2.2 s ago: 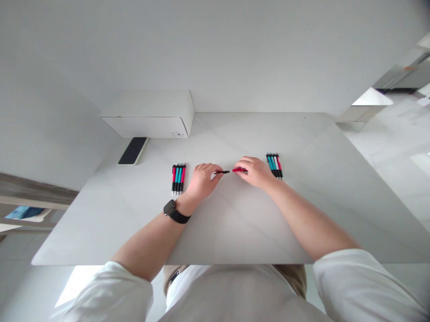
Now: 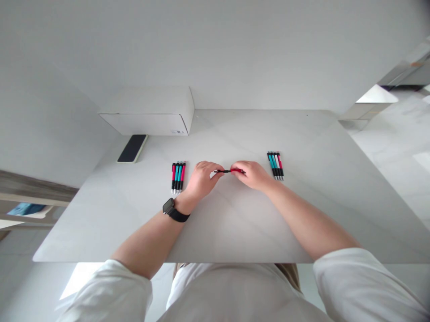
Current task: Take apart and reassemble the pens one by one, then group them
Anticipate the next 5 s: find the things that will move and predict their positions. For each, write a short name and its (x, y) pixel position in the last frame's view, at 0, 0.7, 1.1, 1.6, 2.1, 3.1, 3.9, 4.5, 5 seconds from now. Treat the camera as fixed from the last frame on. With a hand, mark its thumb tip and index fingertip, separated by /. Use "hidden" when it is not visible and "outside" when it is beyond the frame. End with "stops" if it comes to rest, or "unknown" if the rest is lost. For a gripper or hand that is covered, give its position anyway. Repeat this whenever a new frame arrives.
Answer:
red pen with black grip: (231, 170) (230, 171) (231, 170) (230, 170) (231, 170) (230, 170) (230, 171) (232, 163) (246, 160)
right hand: (234, 173)/(232, 173) (233, 172)/(232, 172) (234, 171)/(232, 172) (234, 171)/(232, 171) (234, 173)/(233, 172) (233, 173)/(232, 172) (234, 173)/(233, 174) (241, 160)/(240, 156) (250, 149)/(251, 146)

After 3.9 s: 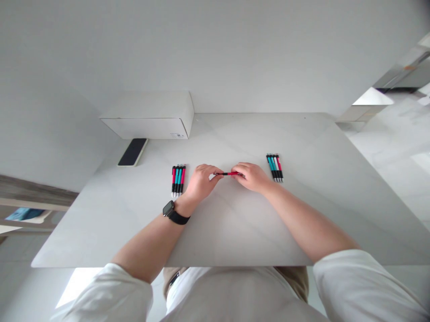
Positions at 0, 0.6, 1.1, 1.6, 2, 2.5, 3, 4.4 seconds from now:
red pen with black grip: (230, 174) (232, 166) (245, 163) (248, 162) (248, 163) (274, 145) (297, 155) (280, 167)
right hand: (233, 176)/(233, 176) (240, 162)/(240, 159) (249, 152)/(250, 149) (252, 151)/(252, 147) (253, 151)/(253, 147) (282, 133)/(283, 129) (292, 144)/(295, 138) (279, 153)/(278, 152)

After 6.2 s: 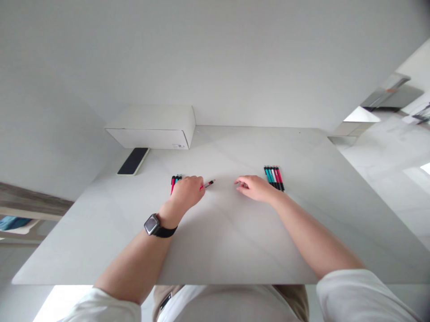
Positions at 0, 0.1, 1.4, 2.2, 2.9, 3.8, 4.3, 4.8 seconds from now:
red pen barrel: (205, 186) (212, 186) (232, 180) (233, 182) (232, 184) (231, 183) (232, 186) (234, 187)
black pen grip section: hidden hidden (220, 180) (220, 182) (218, 186) (217, 185) (220, 186) (221, 189)
left hand: (203, 188)/(200, 188) (209, 189)/(207, 189) (219, 182)/(220, 181) (220, 184)/(221, 182) (223, 189)/(224, 187) (221, 187)/(223, 186) (221, 188)/(224, 186) (226, 190)/(226, 188)
right hand: (239, 189)/(235, 185) (237, 189)/(233, 183) (241, 180)/(241, 178) (240, 183)/(239, 180) (241, 185)/(239, 181) (239, 185)/(238, 182) (238, 187)/(234, 184) (240, 188)/(235, 186)

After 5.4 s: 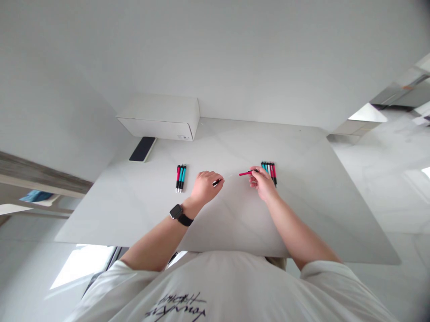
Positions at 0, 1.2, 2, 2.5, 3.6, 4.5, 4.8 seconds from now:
thin white ink refill: (228, 177) (224, 179) (224, 177) (225, 175) (238, 179) (235, 177) (235, 176)
left hand: (221, 181)/(222, 183) (218, 182)/(219, 183) (217, 182)/(218, 183) (218, 181)/(219, 182) (225, 182)/(224, 183) (213, 183)/(213, 184) (215, 181)/(215, 181)
right hand: (252, 172)/(251, 169) (253, 173)/(253, 168) (249, 175)/(247, 173) (246, 170)/(247, 169) (245, 178)/(244, 180) (232, 170)/(237, 172) (233, 164)/(238, 167)

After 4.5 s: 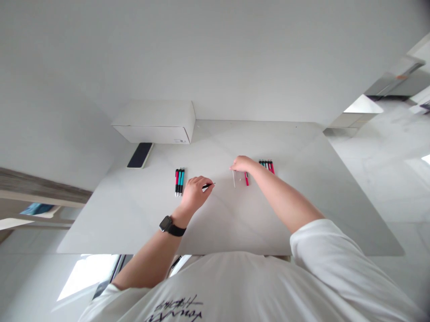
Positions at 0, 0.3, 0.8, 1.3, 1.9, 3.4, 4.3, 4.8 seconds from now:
black pen grip section: (208, 186) (209, 183) (218, 179) (203, 186) (205, 183) (229, 181) stops
left hand: (213, 185)/(213, 186) (214, 183)/(215, 183) (223, 179)/(223, 179) (209, 186)/(209, 186) (212, 184)/(211, 180) (223, 183)/(224, 183) stops
right hand: (231, 170)/(236, 172) (232, 165)/(236, 167) (226, 176)/(226, 178) (227, 174)/(226, 175) (228, 171)/(228, 172) (235, 180)/(235, 186) (232, 184)/(232, 181) (237, 182)/(234, 181)

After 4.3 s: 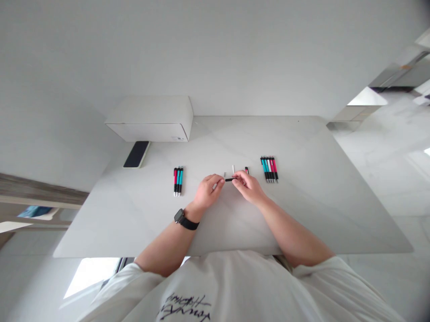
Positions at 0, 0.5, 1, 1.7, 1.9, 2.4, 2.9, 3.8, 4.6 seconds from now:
black pen grip section: (229, 180) (232, 178) (236, 175) (238, 174) (235, 175) (223, 173) (218, 174) stops
silver pen tip cone: (224, 181) hidden hidden (208, 175) stops
left hand: (224, 181)/(225, 184) (222, 179)/(224, 185) (203, 173)/(202, 174) (205, 175)/(207, 172) (202, 174)/(206, 168) (200, 176)/(204, 169) (200, 175)/(203, 168) (217, 185)/(220, 177) (225, 195)/(230, 194)
right hand: (233, 182)/(233, 179) (238, 180)/(235, 179) (242, 178)/(239, 176) (244, 177)/(240, 174) (242, 175)/(237, 173) (227, 170)/(224, 165) (219, 172)/(218, 171) (241, 181)/(238, 181) (241, 200)/(238, 201)

